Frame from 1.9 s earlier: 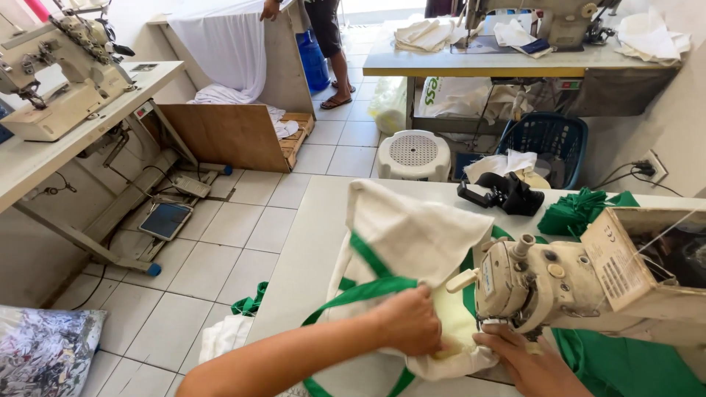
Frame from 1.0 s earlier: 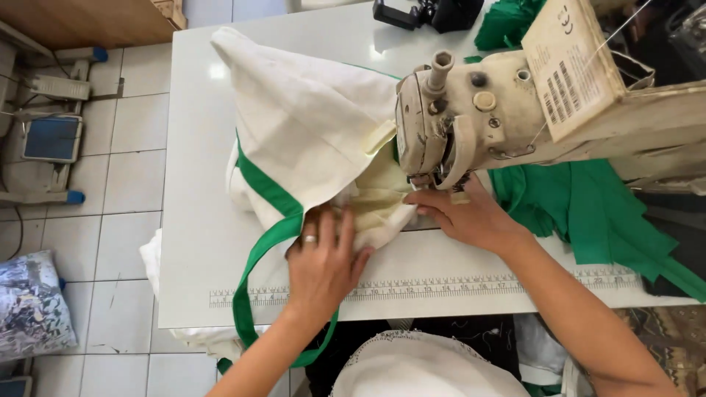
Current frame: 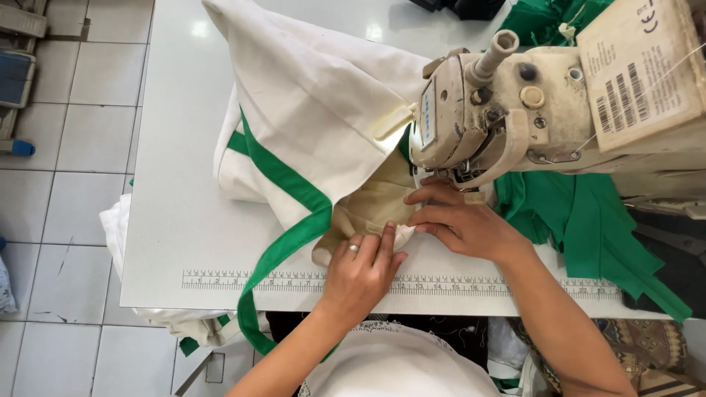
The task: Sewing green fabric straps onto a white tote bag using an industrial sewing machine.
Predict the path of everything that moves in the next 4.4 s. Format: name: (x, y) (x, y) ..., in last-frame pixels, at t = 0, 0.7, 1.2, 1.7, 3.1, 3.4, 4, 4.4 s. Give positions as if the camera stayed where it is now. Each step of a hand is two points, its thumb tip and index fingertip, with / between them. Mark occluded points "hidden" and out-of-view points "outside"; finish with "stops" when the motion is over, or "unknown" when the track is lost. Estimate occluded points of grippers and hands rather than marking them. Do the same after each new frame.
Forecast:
white tote bag with green straps: (314, 127) (323, 136) (323, 138) (324, 137) (321, 141) stops
left hand: (405, 250)/(393, 229) (414, 252)/(398, 233) (408, 242)/(395, 231) (398, 240)/(393, 203) (395, 248)/(391, 247) (399, 248)/(386, 242) (391, 258)/(377, 248) (378, 250)/(371, 257)
right hand: (417, 228)/(408, 227) (422, 240)/(410, 234) (416, 237)/(407, 227) (416, 240)/(406, 233) (403, 240)/(402, 237) (406, 244)/(409, 241) (392, 234)/(399, 229) (391, 236)/(400, 228)

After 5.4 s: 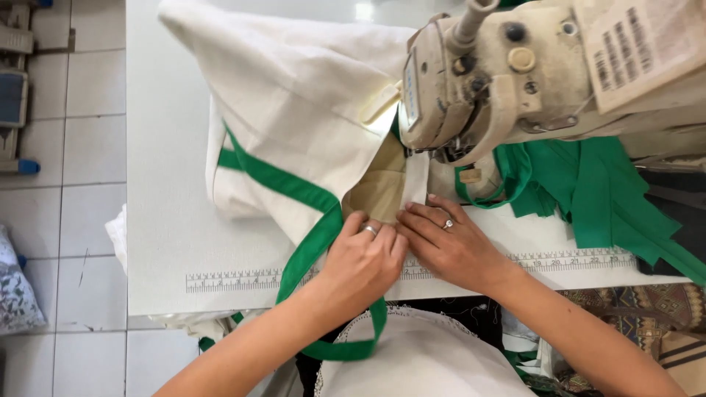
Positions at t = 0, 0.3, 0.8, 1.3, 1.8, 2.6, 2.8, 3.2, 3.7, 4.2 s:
white tote bag with green straps: (307, 138) (309, 135) (311, 125) (302, 123) (301, 110) (293, 95) (302, 91) (311, 215) (287, 176) (277, 183)
left hand: (393, 241)/(395, 236) (426, 252)/(411, 210) (437, 260)/(418, 198) (435, 259)/(419, 199) (424, 232)/(415, 174) (395, 219)/(402, 150) (330, 180)/(337, 158) (452, 329)/(410, 299) (383, 210)/(384, 178) (391, 207)/(389, 184)
right hand: (403, 240)/(398, 228) (416, 248)/(415, 240) (431, 239)/(421, 235) (433, 225)/(421, 231) (437, 207)/(415, 205) (430, 192)/(414, 180) (434, 186)/(412, 184) (433, 187)/(414, 177) (426, 191)/(406, 179) (408, 234)/(397, 224)

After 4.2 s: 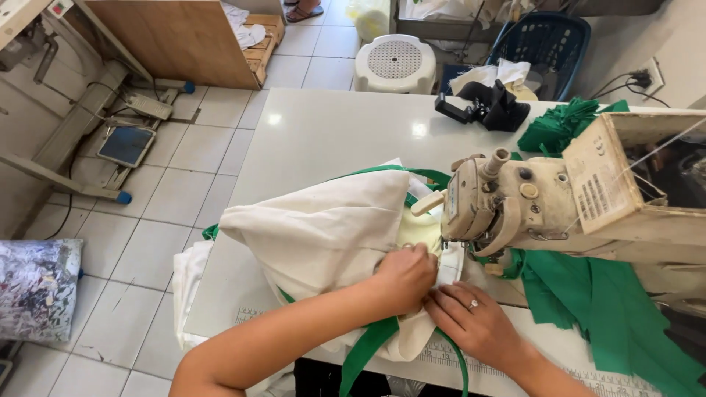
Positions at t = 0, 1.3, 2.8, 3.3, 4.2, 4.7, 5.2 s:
white tote bag with green straps: (336, 248) (343, 236) (346, 227) (343, 230) (351, 233) (346, 241) (349, 245)
large black-handled scissors: (705, 342) (705, 342) (620, 377) (541, 315) (512, 306) (541, 328) (503, 327)
left hand: (423, 290)/(424, 271) (412, 298)/(405, 282) (436, 285)/(435, 287) (436, 287)/(436, 291) (423, 276)/(424, 273) (411, 278)/(412, 283) (414, 300)/(414, 302)
right hand: (436, 312)/(427, 301) (437, 294)/(439, 289) (572, 348)/(582, 337) (472, 301)/(480, 304) (440, 296)/(449, 289) (468, 314)/(475, 319) (420, 322)/(433, 322)

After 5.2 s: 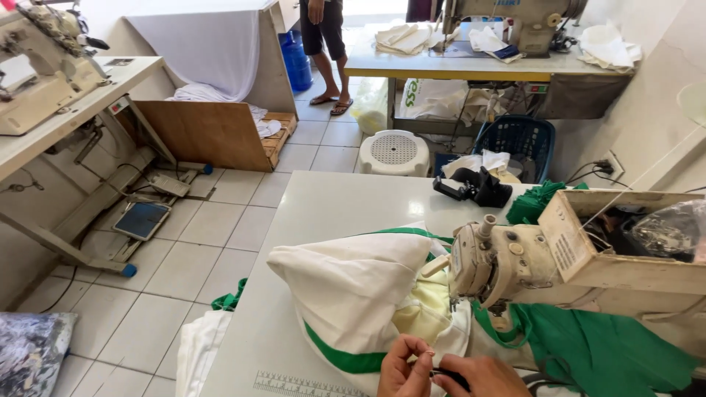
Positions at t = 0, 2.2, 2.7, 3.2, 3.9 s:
white tote bag with green straps: (364, 298) (364, 298) (364, 298) (365, 305) (363, 324)
left hand: (428, 350)/(428, 353) (215, 341)/(182, 333) (375, 341)/(380, 337) (418, 373)/(402, 368) outside

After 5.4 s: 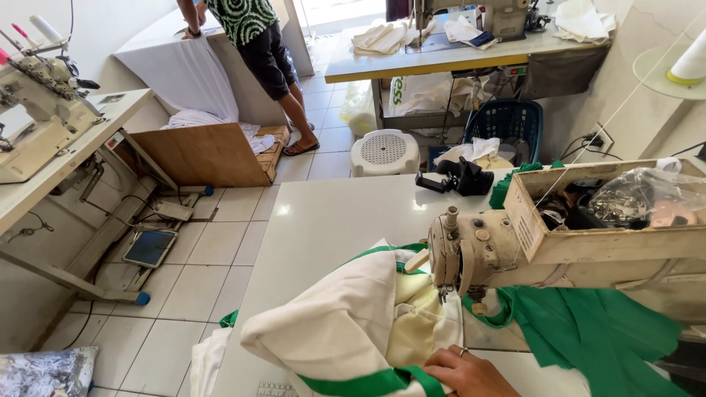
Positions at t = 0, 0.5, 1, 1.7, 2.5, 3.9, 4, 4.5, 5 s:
white tote bag with green straps: (353, 325) (364, 317) (369, 296) (349, 304) (350, 303) (350, 302) (350, 304) (344, 302) (345, 297)
right hand: (427, 386)/(414, 371) (442, 396)/(430, 375) (417, 391)/(412, 370) (455, 388)/(434, 369) (446, 311)/(443, 296) (429, 330)/(435, 326) (430, 331)/(437, 328) (429, 331)/(440, 328) (435, 318)/(443, 312)

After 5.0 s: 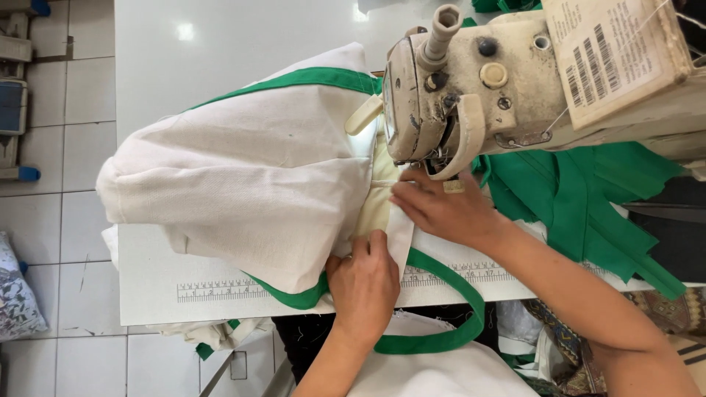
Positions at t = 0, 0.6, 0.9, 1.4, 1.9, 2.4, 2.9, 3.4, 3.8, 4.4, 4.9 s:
white tote bag with green straps: (265, 176) (272, 182) (266, 179) (291, 199) (295, 183) (290, 181) (290, 158) (293, 157) (290, 148) (293, 148) (286, 156)
left hand: (377, 252)/(376, 255) (381, 288)/(387, 255) (374, 280)/(386, 257) (425, 297)/(415, 280) (412, 233)/(404, 184) (402, 229)/(399, 185) (393, 209)/(395, 168) (389, 214)/(396, 175) (388, 207)/(395, 174) (381, 205)/(365, 198) (388, 260)/(392, 236)
right hand: (392, 196)/(402, 186) (410, 215)/(391, 194) (415, 235)/(389, 206) (409, 246)/(402, 211) (412, 249)/(408, 216) (410, 243)/(397, 206) (407, 220)/(399, 187) (412, 223)/(405, 196) (404, 216)/(398, 182) (402, 215)/(396, 180) (411, 225)/(399, 188)

